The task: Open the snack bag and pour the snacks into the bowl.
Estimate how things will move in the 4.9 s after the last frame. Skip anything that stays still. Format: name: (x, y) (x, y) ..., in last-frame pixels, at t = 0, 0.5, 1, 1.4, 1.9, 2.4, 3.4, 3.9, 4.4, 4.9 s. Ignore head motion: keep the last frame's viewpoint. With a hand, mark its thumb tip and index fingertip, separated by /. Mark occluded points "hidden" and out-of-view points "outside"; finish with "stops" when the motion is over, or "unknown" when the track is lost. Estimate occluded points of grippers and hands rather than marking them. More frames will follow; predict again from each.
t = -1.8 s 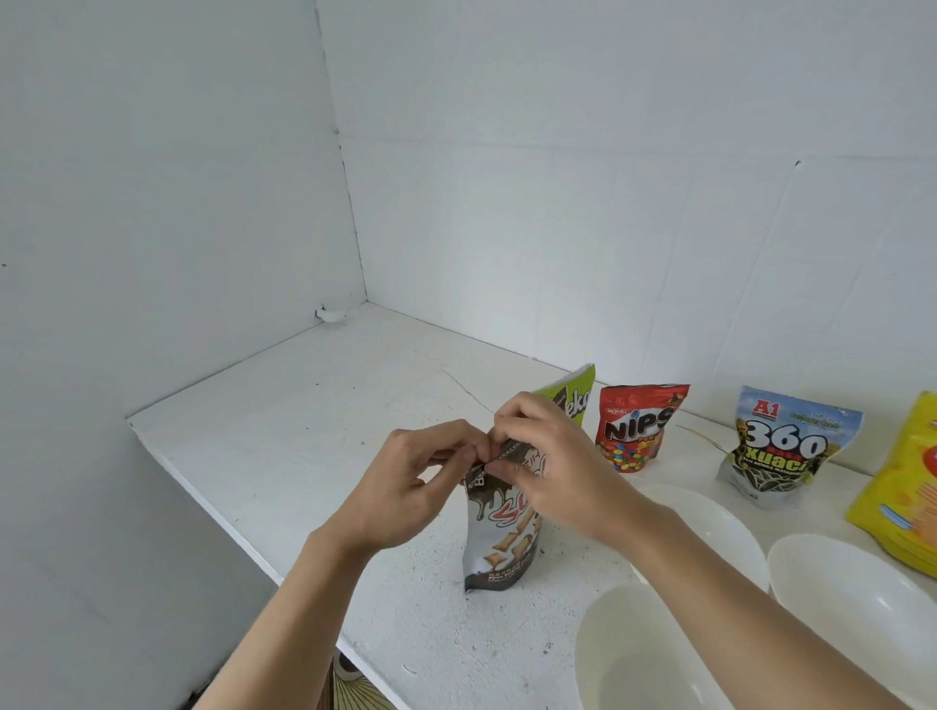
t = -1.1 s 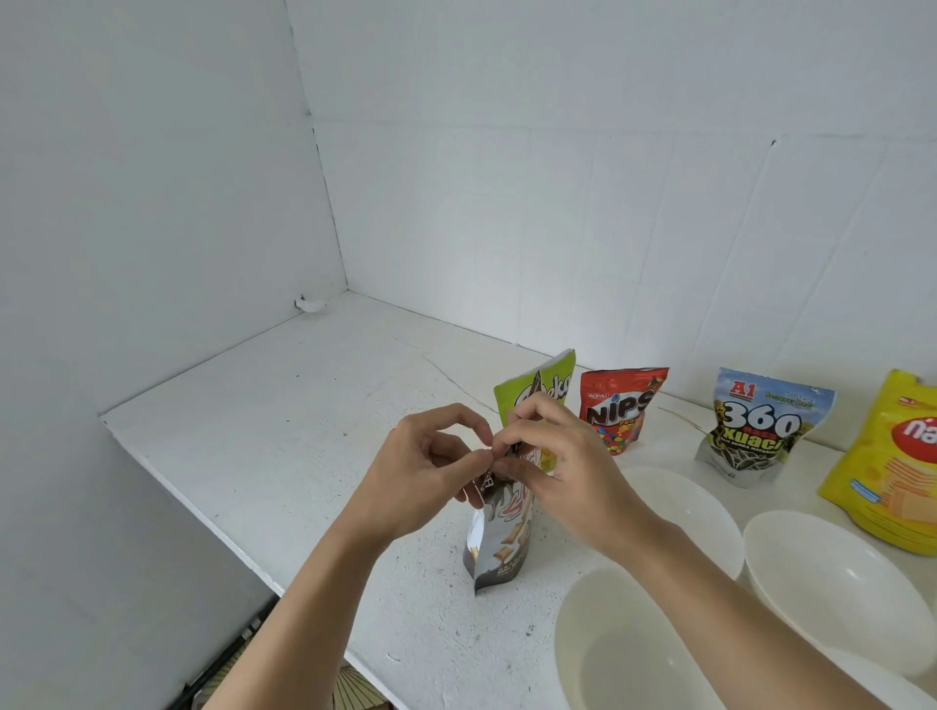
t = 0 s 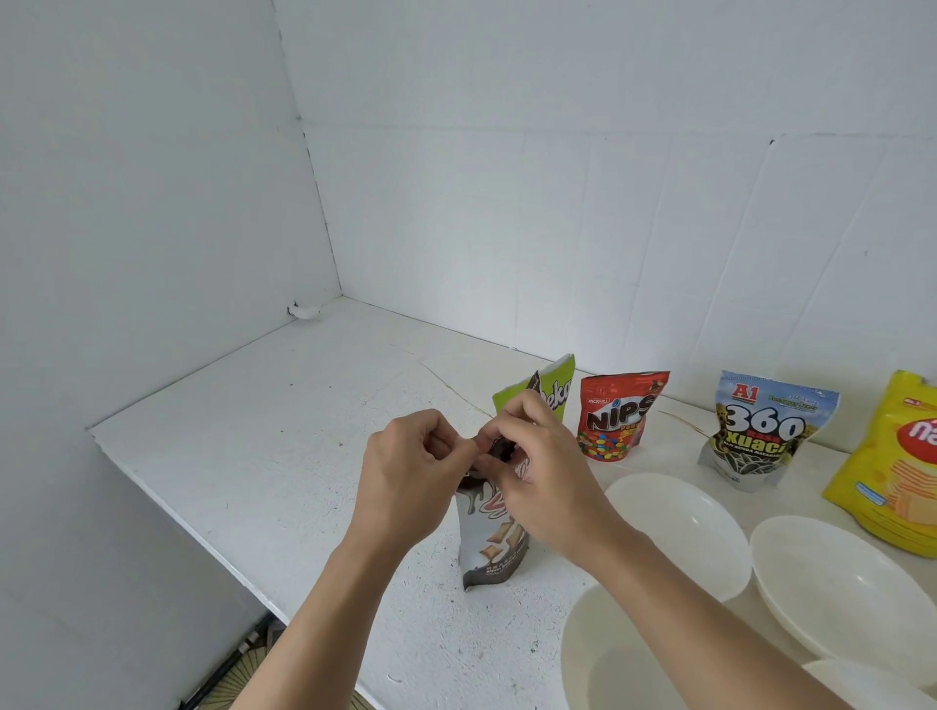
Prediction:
brown and white SooMi snack bag: (492, 520) (484, 521) (482, 520) (480, 517) (499, 512) (505, 511) (512, 510) (511, 517) (504, 526) (500, 534)
left hand: (464, 446)/(461, 464) (472, 451)/(483, 460) (461, 451)/(461, 470) (482, 445)/(494, 424) (493, 428)/(495, 433) (490, 413)/(510, 415) (464, 412)/(497, 410) (462, 416)/(495, 415) (501, 434)/(482, 470) (475, 433)/(455, 466)
right hand: (473, 457)/(475, 449) (476, 466)/(478, 459) (484, 471)/(495, 474) (482, 458)/(478, 452) (516, 424)/(528, 456) (511, 414)/(503, 424) (530, 400)/(544, 441) (509, 430)/(531, 472) (494, 507)/(523, 483) (499, 500)/(531, 477)

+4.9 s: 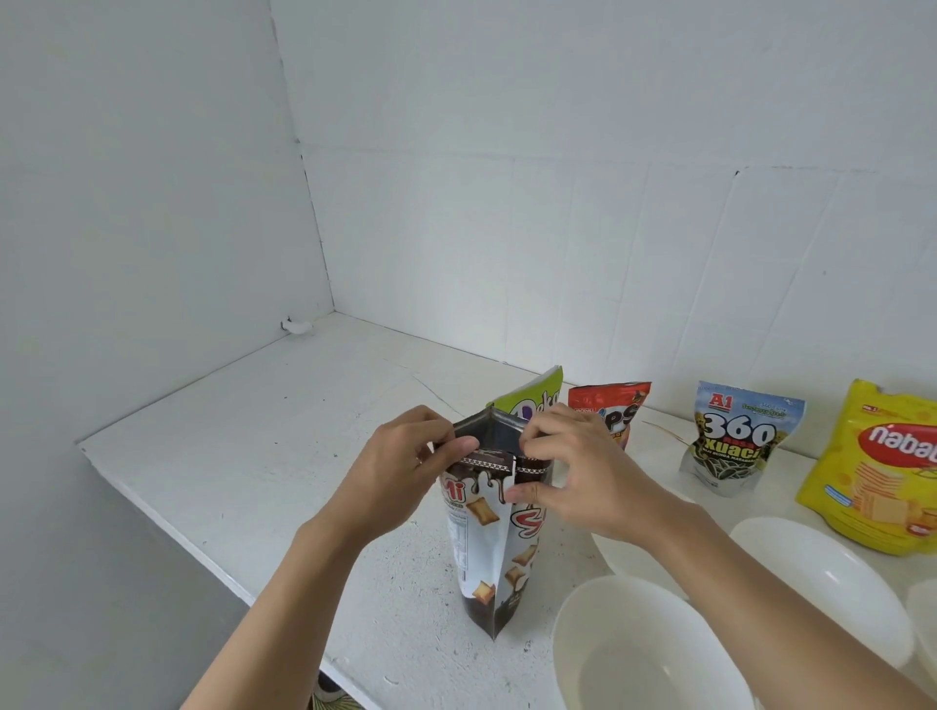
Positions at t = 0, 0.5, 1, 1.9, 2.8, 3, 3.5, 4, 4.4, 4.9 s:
brown and white SooMi snack bag: (495, 530) (488, 522) (474, 525) (504, 454) (552, 460) (562, 451) (583, 408) (592, 431) (595, 465) (600, 411)
left hand: (471, 436)/(452, 468) (470, 435)/(461, 448) (467, 418)/(471, 424) (462, 462)/(450, 418) (467, 472)/(466, 427) (476, 444)/(477, 412) (498, 372)/(497, 352) (532, 379)/(532, 362) (546, 408)/(542, 401) (557, 373)/(541, 339)
right hand: (494, 499)/(523, 477) (491, 528)/(473, 466) (498, 483)/(476, 477) (538, 356)/(528, 353) (621, 367)/(623, 355) (642, 362)/(675, 343) (669, 371)/(681, 349) (670, 410)/(681, 387) (667, 439)/(673, 414) (674, 397)/(682, 371)

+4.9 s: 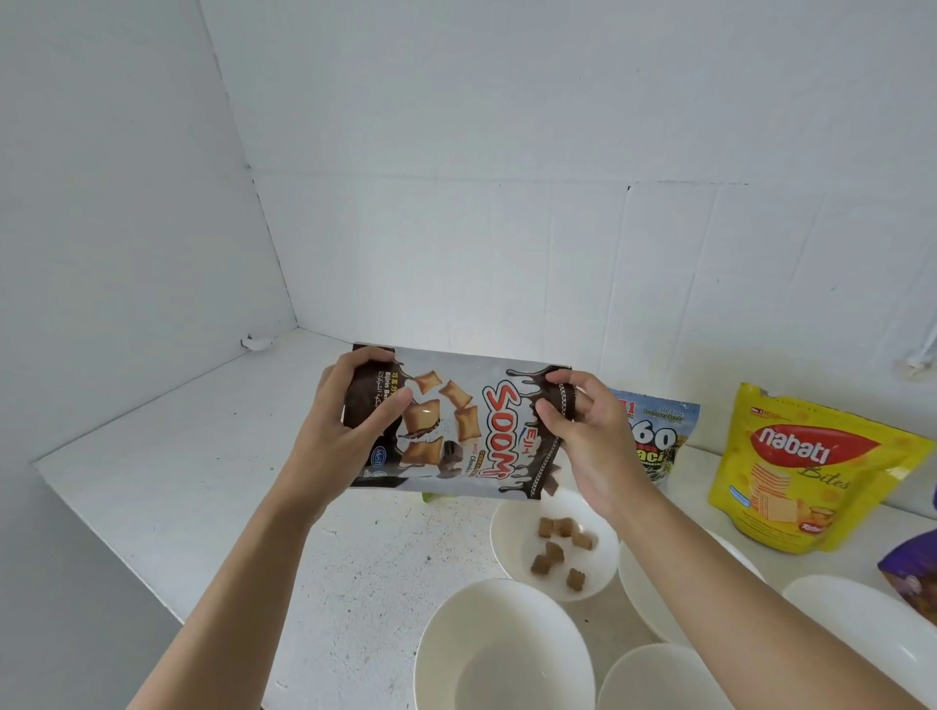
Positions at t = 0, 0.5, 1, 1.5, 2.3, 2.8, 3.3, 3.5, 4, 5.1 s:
brown and white SooMi snack bag: (457, 423) (469, 458) (460, 404) (467, 433) (479, 395) (475, 356) (507, 412) (512, 370) (501, 404) (506, 416)
left hand: (402, 390)/(392, 358) (422, 417)/(415, 392) (415, 349)/(401, 324) (427, 378)/(413, 352) (473, 327)/(461, 295) (461, 279)/(445, 250) (509, 345)/(517, 304) (488, 307)/(499, 276) (464, 354)/(478, 320) (449, 440)/(446, 430)
right hand: (539, 407)/(546, 382) (542, 452)/(553, 435) (543, 412)/(558, 391) (542, 442)/(557, 423) (559, 422)/(577, 407) (561, 384)/(579, 368) (570, 441)/(590, 429) (581, 403)/(605, 393) (572, 431)/(593, 415) (521, 452)/(523, 428)

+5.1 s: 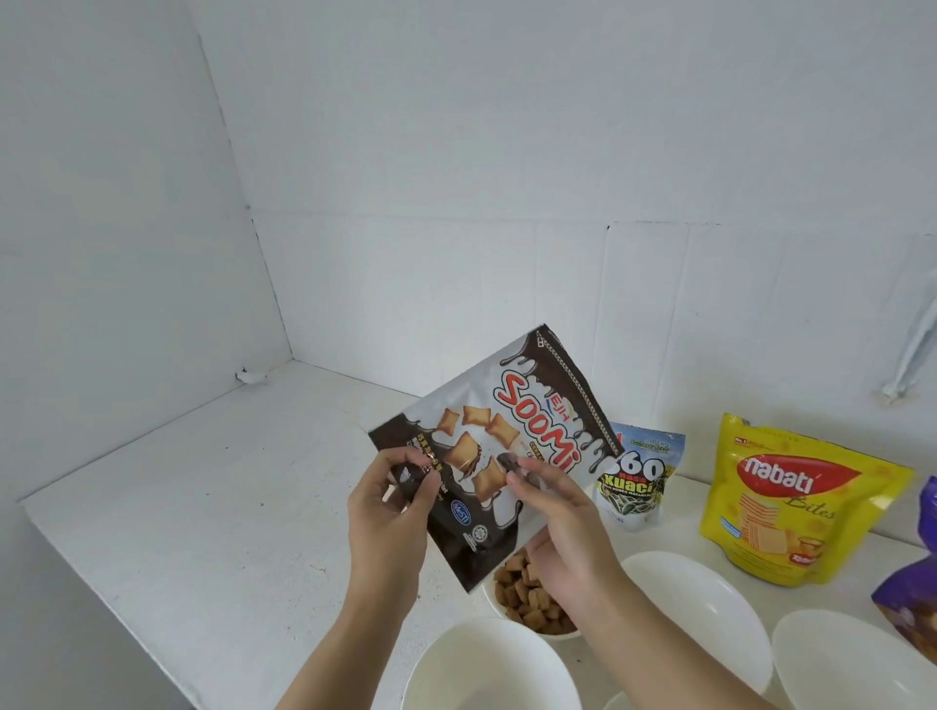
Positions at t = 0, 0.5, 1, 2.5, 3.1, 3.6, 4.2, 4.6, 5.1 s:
brown and white SooMi snack bag: (490, 451) (479, 490) (426, 493) outside outside outside outside outside hidden
left hand: (435, 475)/(431, 466) (427, 553)/(412, 514) (392, 458)/(397, 455) outside outside outside outside outside (273, 576)/(279, 581)
right hand: (506, 486)/(508, 461) (530, 455)/(541, 427) (475, 436)/(478, 409) outside outside outside outside outside (415, 555)/(408, 552)

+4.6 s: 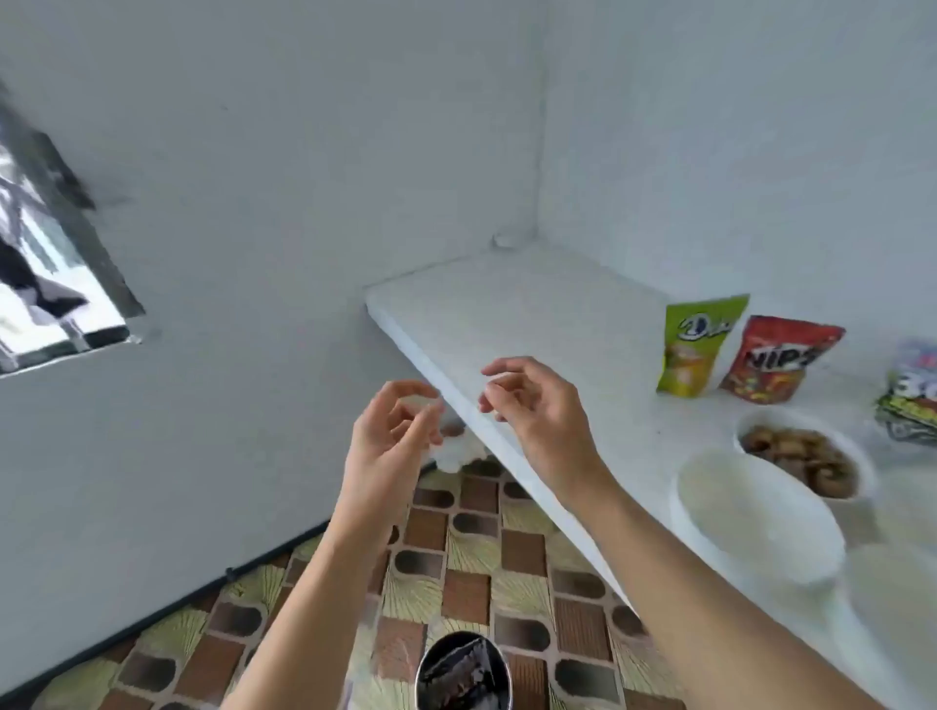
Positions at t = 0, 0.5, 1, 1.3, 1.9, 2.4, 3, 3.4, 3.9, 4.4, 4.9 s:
green Deka snack bag: (697, 345) (697, 345) (697, 345) (697, 345) (673, 355) (624, 378) stops
left hand: (439, 402)/(440, 399) (669, 328)/(675, 332) (687, 320)/(691, 318) (676, 318)/(685, 311) (644, 326)/(661, 321) (597, 330)/(611, 322) (592, 328)/(602, 323) (606, 332)/(605, 324) (609, 337)/(609, 328) (607, 335)/(611, 332) (611, 334)/(616, 331)
right hand: (489, 389)/(484, 380) (784, 345)/(781, 341) (782, 317)/(775, 317) (741, 316)/(738, 306) (710, 324)/(711, 312) (671, 342)/(670, 332) (662, 339)/(656, 327) (637, 328)/(626, 323) (624, 326)/(617, 323) (624, 329)/(629, 330) (636, 337)/(633, 335)

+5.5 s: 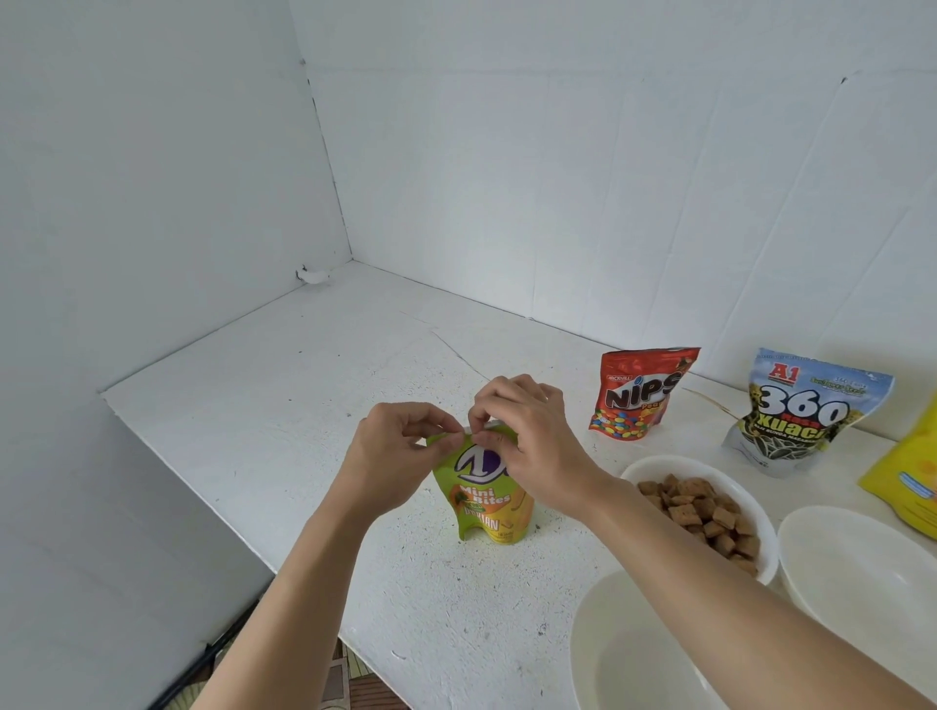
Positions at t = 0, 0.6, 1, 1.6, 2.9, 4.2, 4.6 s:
green Deka snack bag: (486, 483) (487, 484) (486, 490) (485, 487) (475, 516) (489, 487) (484, 481)
left hand: (458, 434)/(460, 436) (454, 436)/(458, 439) (454, 435)/(461, 437) (452, 442)/(459, 443) (457, 487)/(464, 482) (460, 428)/(474, 437) (437, 414)/(467, 415)
right hand: (472, 432)/(476, 433) (466, 432)/(473, 429) (471, 435)/(476, 435) (465, 448)/(473, 448) (456, 487)/(471, 481) (505, 456)/(519, 459) (521, 451)/(525, 446)

